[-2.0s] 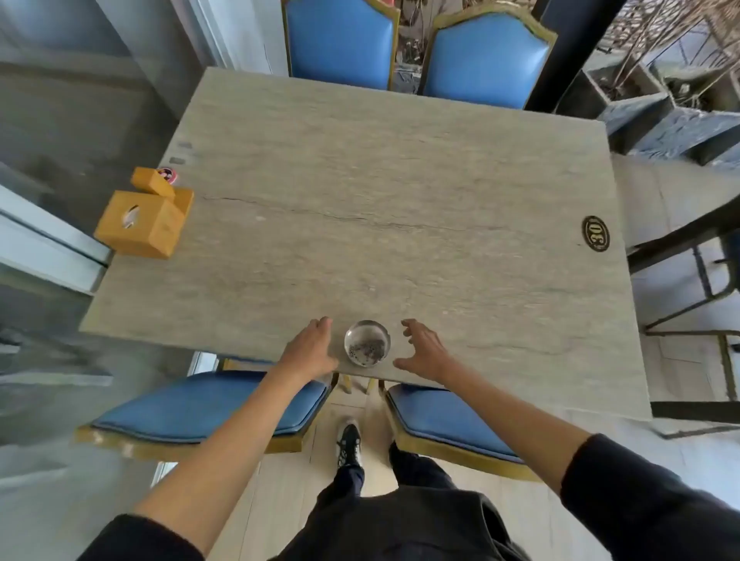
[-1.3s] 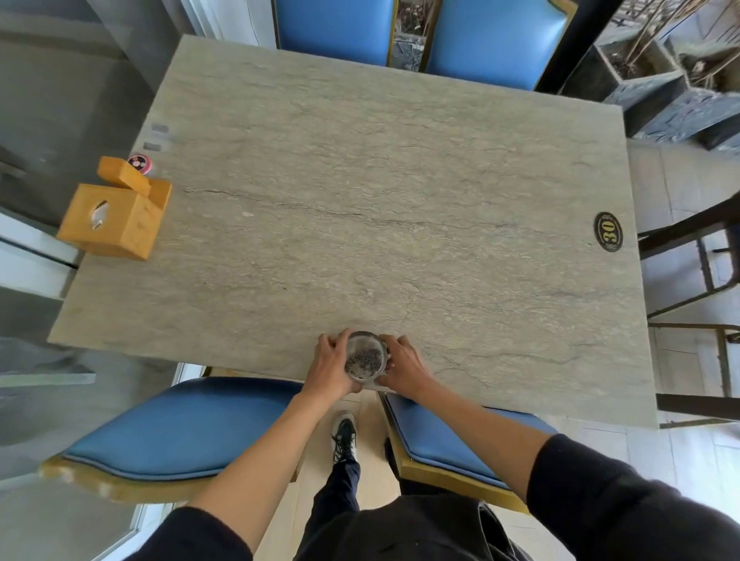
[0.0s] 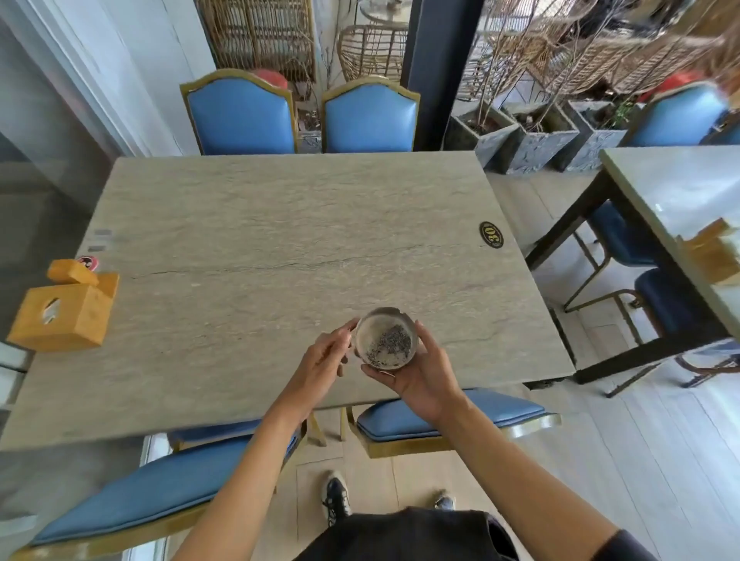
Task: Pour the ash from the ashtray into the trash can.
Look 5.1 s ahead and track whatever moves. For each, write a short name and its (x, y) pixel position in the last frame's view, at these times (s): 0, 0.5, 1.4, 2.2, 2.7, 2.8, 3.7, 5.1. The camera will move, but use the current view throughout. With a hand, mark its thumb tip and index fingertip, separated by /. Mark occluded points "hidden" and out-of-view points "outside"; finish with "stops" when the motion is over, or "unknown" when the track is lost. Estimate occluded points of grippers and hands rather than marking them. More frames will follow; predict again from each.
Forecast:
round metal ashtray: (385, 339) (555, 352) (681, 335) (670, 283) (638, 295) (627, 301) (556, 338) (548, 338)
left hand: (348, 334)/(359, 318) (494, 358)/(489, 348) (625, 327)/(623, 321) (649, 274)/(642, 271) (625, 291)/(615, 288) (615, 295)/(606, 293) (546, 345)/(541, 344) (541, 347)/(535, 347)
right hand: (409, 322)/(380, 329) (581, 341)/(545, 338) (711, 330)/(658, 331) (683, 269)/(651, 283) (638, 283)/(618, 294) (626, 291)/(606, 298) (556, 326)/(545, 335) (540, 329)/(539, 330)

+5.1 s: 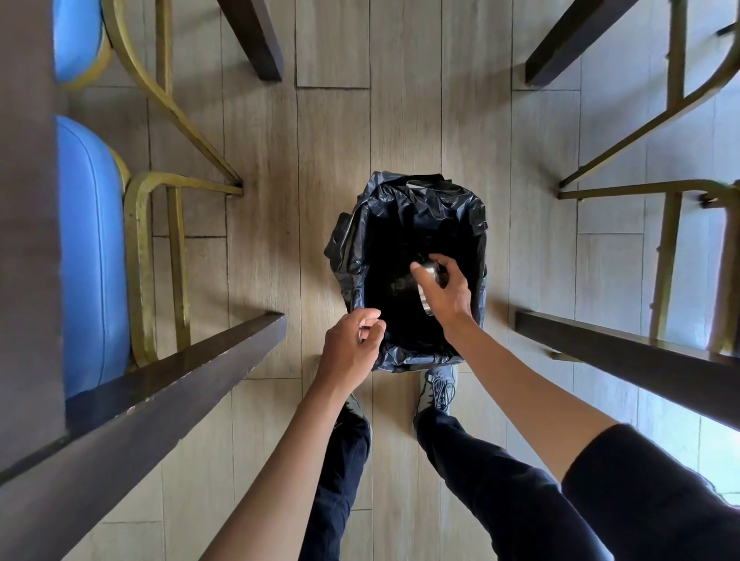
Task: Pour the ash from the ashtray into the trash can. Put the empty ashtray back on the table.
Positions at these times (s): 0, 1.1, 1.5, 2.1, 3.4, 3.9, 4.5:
round metal ashtray: (430, 286) (412, 285) (412, 285) (409, 313) (474, 307) outside hidden
left hand: (379, 322)/(377, 311) (371, 321)/(372, 312) (374, 327)/(373, 317) (375, 328)/(376, 319) (398, 333)/(397, 318) outside/(557, 481) unknown
right hand: (419, 262)/(428, 256) (388, 298)/(411, 268) (386, 295)/(414, 268) (388, 333)/(411, 300) (496, 269)/(471, 278) outside/(718, 391) unknown

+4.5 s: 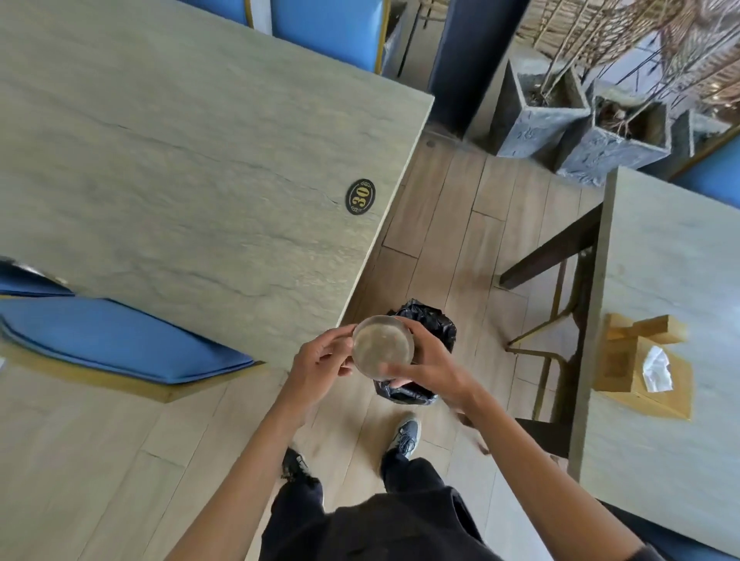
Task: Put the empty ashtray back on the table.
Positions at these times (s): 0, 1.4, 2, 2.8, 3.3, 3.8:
round metal ashtray: (383, 347) outside (41, 206) (104, 165) (104, 157) (137, 123)
left hand: (350, 342)/(360, 330) outside (8, 205)/(26, 199) (81, 165)/(91, 169) (99, 183)/(102, 142) (136, 143)/(138, 105)
right hand: (378, 363)/(387, 323) outside/(4, 202) (21, 221)/(67, 199) (67, 182)/(92, 177) (86, 173)/(118, 163) (105, 155)/(133, 146)

